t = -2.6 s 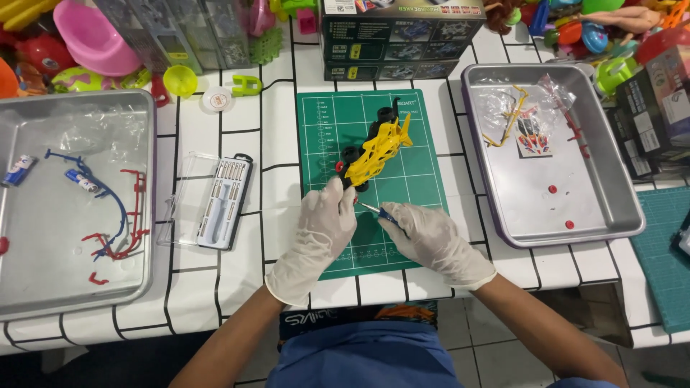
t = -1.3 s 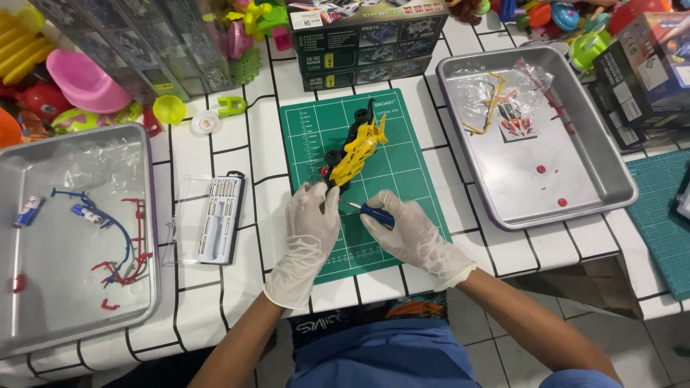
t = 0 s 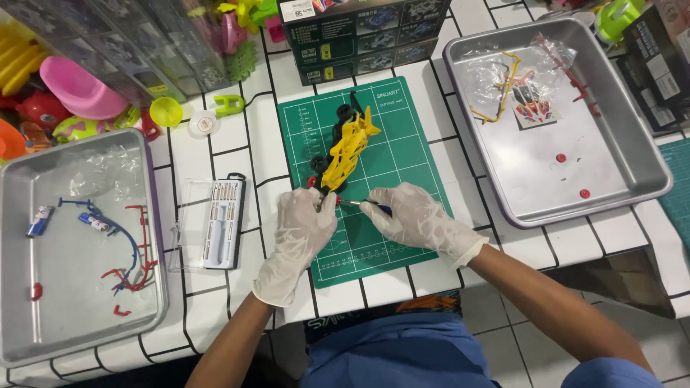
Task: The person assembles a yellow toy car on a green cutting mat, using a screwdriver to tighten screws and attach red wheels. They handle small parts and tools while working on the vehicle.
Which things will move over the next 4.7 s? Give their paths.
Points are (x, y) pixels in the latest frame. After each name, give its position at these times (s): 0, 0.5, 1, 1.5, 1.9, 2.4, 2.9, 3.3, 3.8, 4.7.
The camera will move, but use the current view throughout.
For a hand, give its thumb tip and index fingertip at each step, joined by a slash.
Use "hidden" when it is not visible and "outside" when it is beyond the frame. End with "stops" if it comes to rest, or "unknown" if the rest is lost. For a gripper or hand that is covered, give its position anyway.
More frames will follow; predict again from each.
yellow toy car: (344, 152) (335, 144) (338, 147) (334, 145) stops
blue-handled screwdriver: (376, 207) (362, 203) (373, 201) (357, 202) (367, 202) (371, 203) (366, 201) (370, 199) (359, 200) (353, 203)
right hand: (365, 205)/(376, 212) (371, 208)/(371, 199) (358, 200)/(357, 206) (365, 201)/(367, 197) (360, 204)/(359, 206) (366, 208)/(368, 201) (363, 207)/(372, 209) (355, 205)/(359, 203) (364, 205)/(369, 200) (363, 202)/(370, 207)

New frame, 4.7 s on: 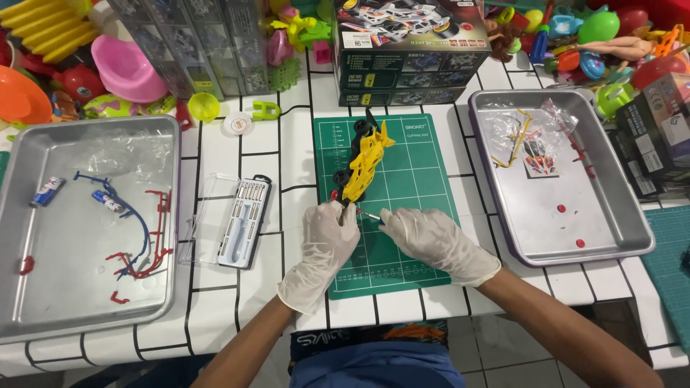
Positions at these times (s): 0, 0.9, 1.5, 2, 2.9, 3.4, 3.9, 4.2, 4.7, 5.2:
right hand: (389, 220)/(395, 226) (379, 228)/(383, 215) (384, 219)/(394, 224) (378, 215)/(382, 233) (379, 215)/(378, 222) (386, 217)/(387, 213) (375, 218)/(378, 219) (375, 219)/(375, 217) (391, 220)/(382, 213) (374, 215)/(373, 220)

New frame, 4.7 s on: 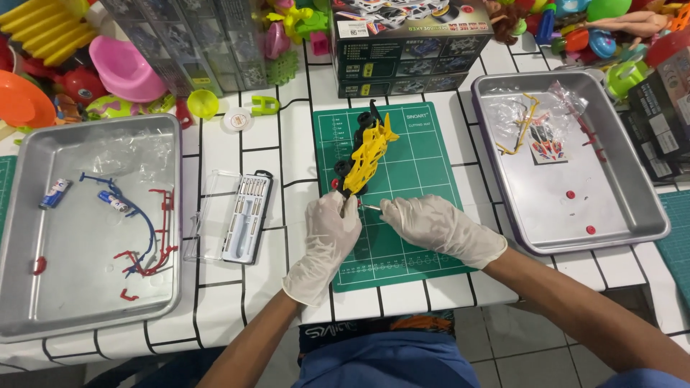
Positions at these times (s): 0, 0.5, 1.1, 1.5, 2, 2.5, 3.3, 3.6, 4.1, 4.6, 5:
right hand: (394, 211)/(385, 204) (377, 207)/(376, 211) (392, 212)/(386, 203) (380, 211)/(384, 214) (394, 213)/(393, 205) (381, 213)/(386, 214) (389, 217)/(395, 211) (390, 215)/(396, 208) (385, 216)/(396, 216) (381, 205)/(381, 211) (400, 210)/(391, 206)

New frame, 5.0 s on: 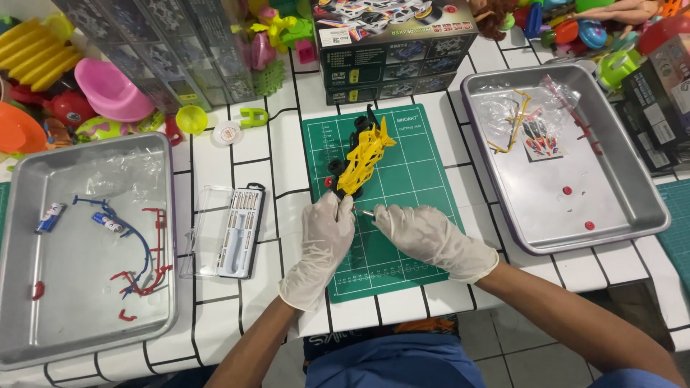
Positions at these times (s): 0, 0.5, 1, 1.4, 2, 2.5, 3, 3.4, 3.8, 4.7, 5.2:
blue-handled screwdriver: (373, 214) (387, 214) (387, 214) (372, 213) (383, 213) (372, 212) (380, 214) (379, 212) (382, 213) (383, 209) (390, 207)
left hand: (343, 198)/(346, 216) (343, 197)/(347, 213) (342, 195)/(347, 212) (341, 198)/(343, 213) (340, 197)/(346, 207) (346, 193)/(348, 206) (360, 198)/(339, 220) (356, 198)/(333, 217) (359, 195)/(340, 216) (356, 188)/(340, 215) (357, 186)/(345, 212)
right hand: (394, 216)/(385, 212) (374, 213)/(380, 226) (385, 220)/(386, 213) (383, 215)/(392, 217) (372, 211)/(374, 225) (379, 219)/(383, 210) (384, 222)/(389, 212) (382, 220)/(388, 216) (387, 221)/(391, 215) (393, 211)/(382, 196) (385, 202)/(386, 212)

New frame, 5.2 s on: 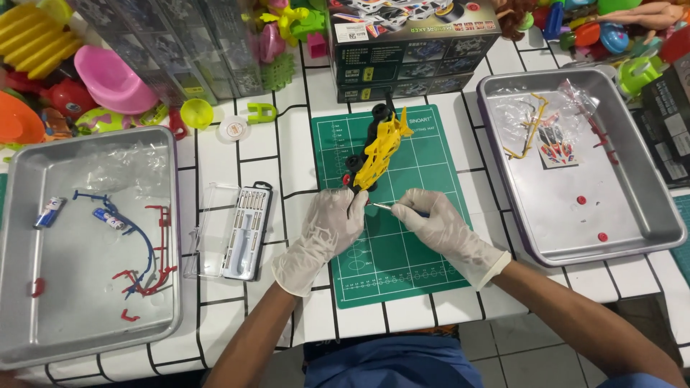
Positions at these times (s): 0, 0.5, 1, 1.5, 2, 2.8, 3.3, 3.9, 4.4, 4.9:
yellow toy car: (378, 151) (377, 150) (381, 152) (377, 153) (380, 152) (377, 149) (375, 152) (389, 212) (391, 201) (384, 209)
blue-handled screwdriver: (400, 210) (390, 208) (404, 209) (390, 210) (394, 207) (391, 206) (407, 214) (454, 213) (569, 197) (553, 211)
left hand: (368, 189)/(354, 214) (364, 191)/(349, 214) (365, 193)/(351, 214) (365, 191)/(352, 216) (367, 193)/(352, 214) (367, 191)/(354, 216) (366, 190)/(350, 213) (356, 224)/(326, 251) (391, 233)/(376, 183) (383, 242)/(367, 181)
right hand: (395, 206)/(396, 215) (405, 207)/(392, 196) (394, 207)/(388, 213) (411, 210)/(393, 198) (396, 215)/(393, 204) (396, 204)/(411, 208) (403, 212)/(401, 218) (452, 222)/(453, 206) (554, 201)/(561, 186) (614, 220)/(607, 209)

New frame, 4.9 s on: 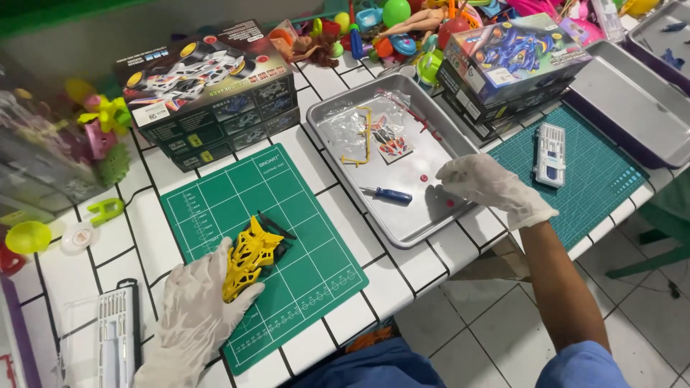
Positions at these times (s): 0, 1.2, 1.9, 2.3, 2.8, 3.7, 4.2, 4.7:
yellow toy car: (250, 257) (245, 301) (249, 297) (252, 292) (251, 292) (249, 293) (251, 296) (250, 289)
small red wheel: (450, 203) hidden (325, 240) (272, 237) (273, 238) (272, 241) (273, 246) (271, 237)
left hand: (260, 287)/(223, 237) (256, 301)/(222, 294) (271, 287)/(225, 244) (269, 282)/(234, 242) (268, 283)/(235, 241) (269, 282)/(236, 240) (275, 276)/(224, 229) (271, 273)/(246, 239)
right hand: (443, 189)/(438, 181) (460, 188)/(450, 185) (327, 247)/(324, 231) (271, 238)/(268, 231) (273, 241)/(270, 235) (276, 244)/(269, 225) (446, 182)/(436, 173) (449, 182)/(445, 179)

